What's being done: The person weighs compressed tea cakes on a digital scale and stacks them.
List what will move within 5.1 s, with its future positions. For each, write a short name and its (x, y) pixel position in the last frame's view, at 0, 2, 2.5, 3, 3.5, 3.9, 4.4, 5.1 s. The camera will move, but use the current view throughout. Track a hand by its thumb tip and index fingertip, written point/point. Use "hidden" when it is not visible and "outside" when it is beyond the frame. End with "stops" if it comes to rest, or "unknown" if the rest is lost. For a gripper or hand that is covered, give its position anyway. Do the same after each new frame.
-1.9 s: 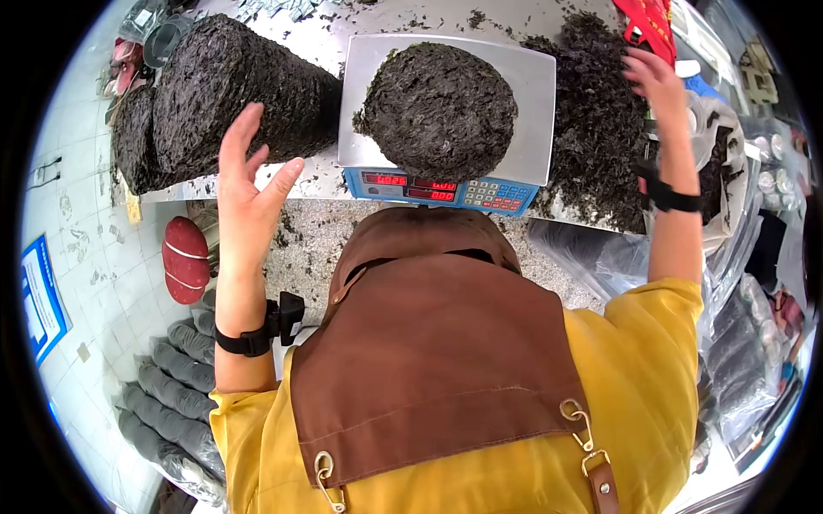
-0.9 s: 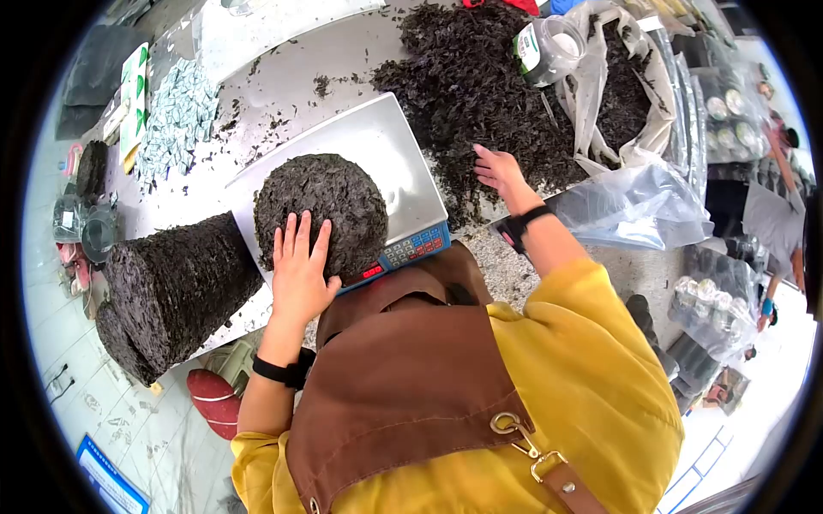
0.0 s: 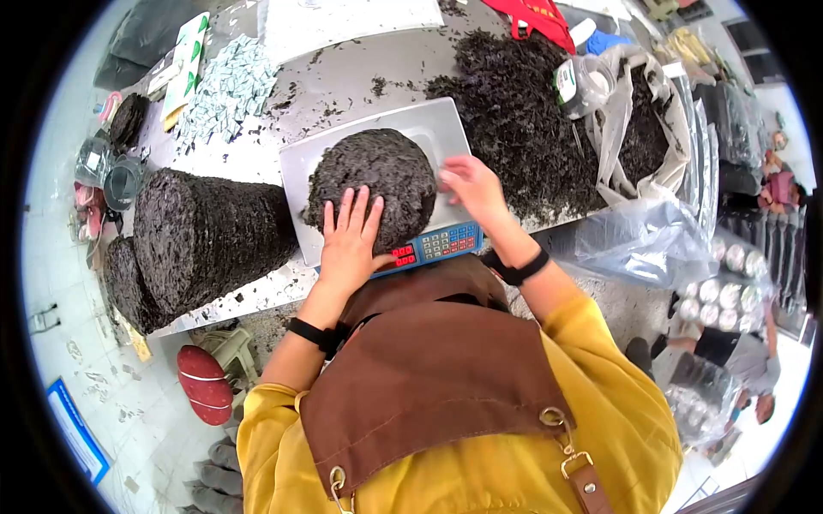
dark round pressed cake: (373, 189) (271, 135) stops
dark round pressed cake: hidden (296, 145) (360, 198) (333, 228) hidden hidden hidden hidden
dark round pressed cake: hidden (165, 248) (167, 247) (142, 226) (366, 198) (360, 204) (381, 181) (347, 89)
left hand: (389, 254)/(380, 195) (204, 282)/(159, 235) (192, 286)/(171, 249) (137, 274)/(123, 255) (241, 254)/(214, 222) (273, 230)/(249, 202) (329, 197)/(310, 176) (206, 288)/(181, 245)
right hand: (441, 171)/(444, 161) (354, 169)/(352, 135) (387, 271)/(370, 229) (338, 279)/(305, 245) (413, 165)/(438, 116) (544, 171)/(547, 151) (434, 181)/(442, 157) (407, 61)/(426, 57)

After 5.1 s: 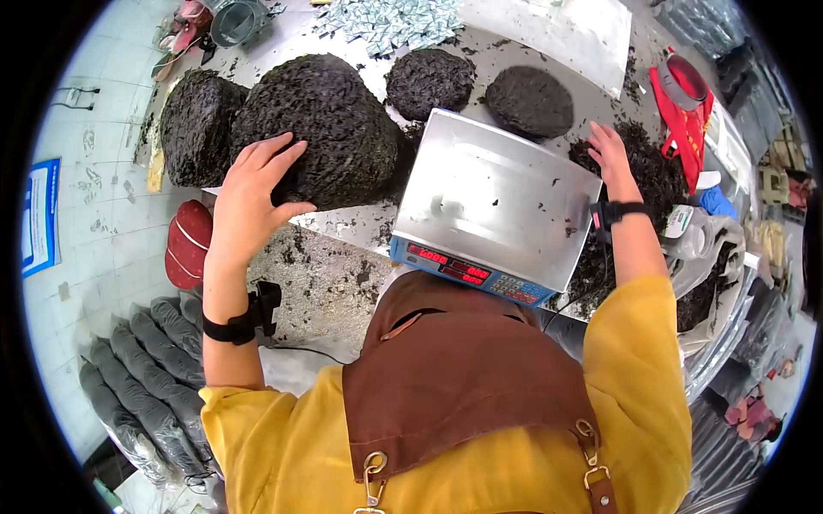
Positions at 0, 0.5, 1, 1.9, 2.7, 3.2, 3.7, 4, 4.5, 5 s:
dark round pressed cake: hidden (249, 67) (552, 170) hidden hidden hidden hidden hidden hidden hidden
dark round pressed cake: hidden (191, 102) (465, 184) (519, 243) (514, 79) (491, 81) (475, 82) stops
dark round pressed cake: hidden hidden hidden hidden hidden hidden (289, 121) (297, 75) (556, 203) (530, 225)
dark round pressed cake: hidden hidden hidden hidden hidden hidden hidden (363, 179) (379, 141) (418, 161)
left hand: (296, 197)/(300, 138) (216, 154)/(205, 121) (400, 185)/(403, 149) (376, 193)/(384, 153) (321, 192)/(300, 127) (300, 201)/(299, 136) (264, 180)/(263, 125) (224, 127)/(241, 104) (338, 217)/(368, 175) (347, 249)/(372, 239)
right hand: (589, 120)/(598, 124) (448, 236)/(484, 129) (560, 242)/(574, 219) (700, 276)/(705, 260) (553, 93)/(559, 84) (544, 98)/(553, 88) (535, 106)/(528, 95) (527, 106)/(517, 54) (568, 248)/(577, 231) (498, 276)/(534, 233)

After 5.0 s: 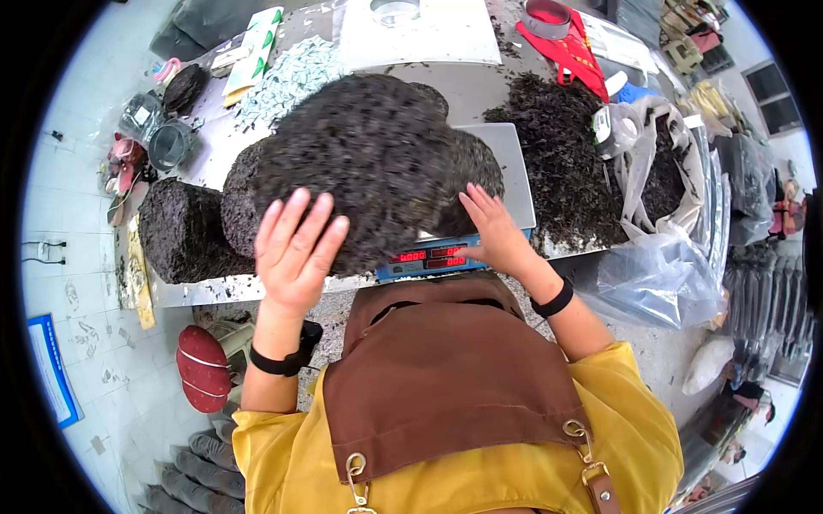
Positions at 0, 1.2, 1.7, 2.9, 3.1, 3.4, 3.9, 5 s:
dark round pressed cake: (356, 170) (444, 187) (444, 185) (444, 181) (447, 180) (454, 176) (468, 142) (454, 112)
small dark clump of leaves: hidden hidden hidden (513, 152) (552, 153) hidden hidden hidden
left hand: (323, 230)/(338, 209) (303, 211)/(294, 173) (435, 248)/(447, 192) (472, 191)/(465, 154) (471, 185)/(463, 143) (411, 151)/(391, 105) (433, 221)/(425, 170) (309, 218)/(280, 180)
right hand: (466, 232)/(472, 181) (536, 151)/(543, 124) (492, 178)/(493, 160) (515, 153)/(519, 135) (551, 158)/(560, 138) (572, 172)/(569, 156) (499, 165)/(499, 154) (541, 149)/(537, 143)

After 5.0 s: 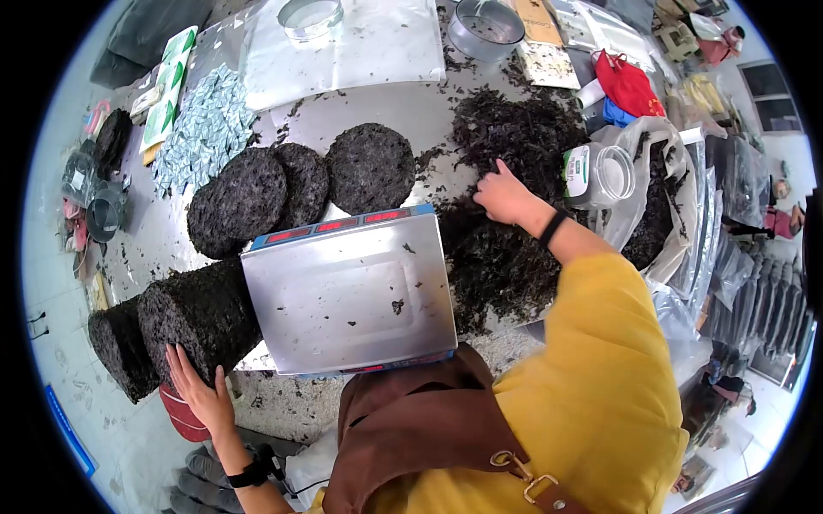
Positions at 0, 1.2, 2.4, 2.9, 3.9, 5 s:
right hand: (489, 208)/(485, 199) (490, 194)/(485, 182) (529, 231)/(521, 214) (546, 236)/(548, 210) (541, 180)/(539, 167) (606, 185)/(613, 167)

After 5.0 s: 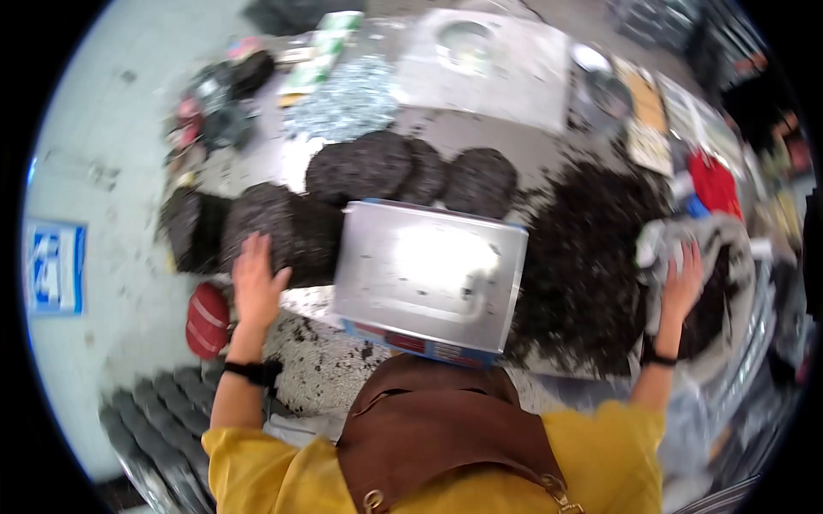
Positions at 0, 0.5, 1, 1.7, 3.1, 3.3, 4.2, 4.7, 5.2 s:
dark round pressed cake: (257, 231) (257, 231) (257, 231) (257, 231) (213, 205) (193, 207) (356, 302) hidden hidden
dark round pressed cake: hidden hidden hidden hidden hidden hidden (218, 201) (401, 289) (394, 294)
left hand: (282, 269)/(264, 234) (285, 271)/(262, 233) (278, 279)/(259, 239) (283, 266)/(269, 233) (204, 241)/(203, 218) (164, 238)/(174, 214) (186, 235)/(192, 218) (273, 270)/(257, 225) (319, 299)/(321, 263)
right hand: (669, 256)/(679, 241) (534, 332)/(542, 313) outside/(136, 504) (142, 441)/(133, 422) (258, 283)/(252, 230) (271, 273)/(281, 233) (340, 324)/(363, 277) (420, 341)/(419, 303) (590, 283)/(620, 255)

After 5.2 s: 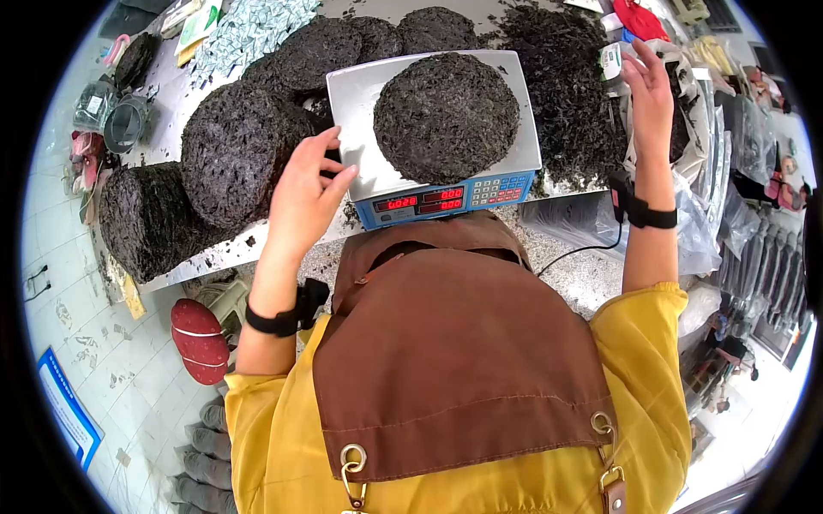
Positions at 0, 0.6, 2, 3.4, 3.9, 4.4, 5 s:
dark round pressed cake: (446, 117) (446, 76) (414, 18) stops
dark round pressed cake: (237, 154) (237, 154) (467, 55) (431, 132) stops
left hand: (352, 168)/(338, 125) (362, 155)/(341, 109) (277, 199)/(229, 151) (273, 167)/(252, 123) (300, 166)/(260, 119) (301, 181)/(261, 135) (316, 183)/(281, 135)
right hand: (619, 62)/(628, 43) (493, 74)/(489, 64) (482, 105)/(473, 66) (545, 143)/(557, 98) (559, 131)/(572, 83) (563, 119)/(576, 68) (564, 127)/(579, 78)

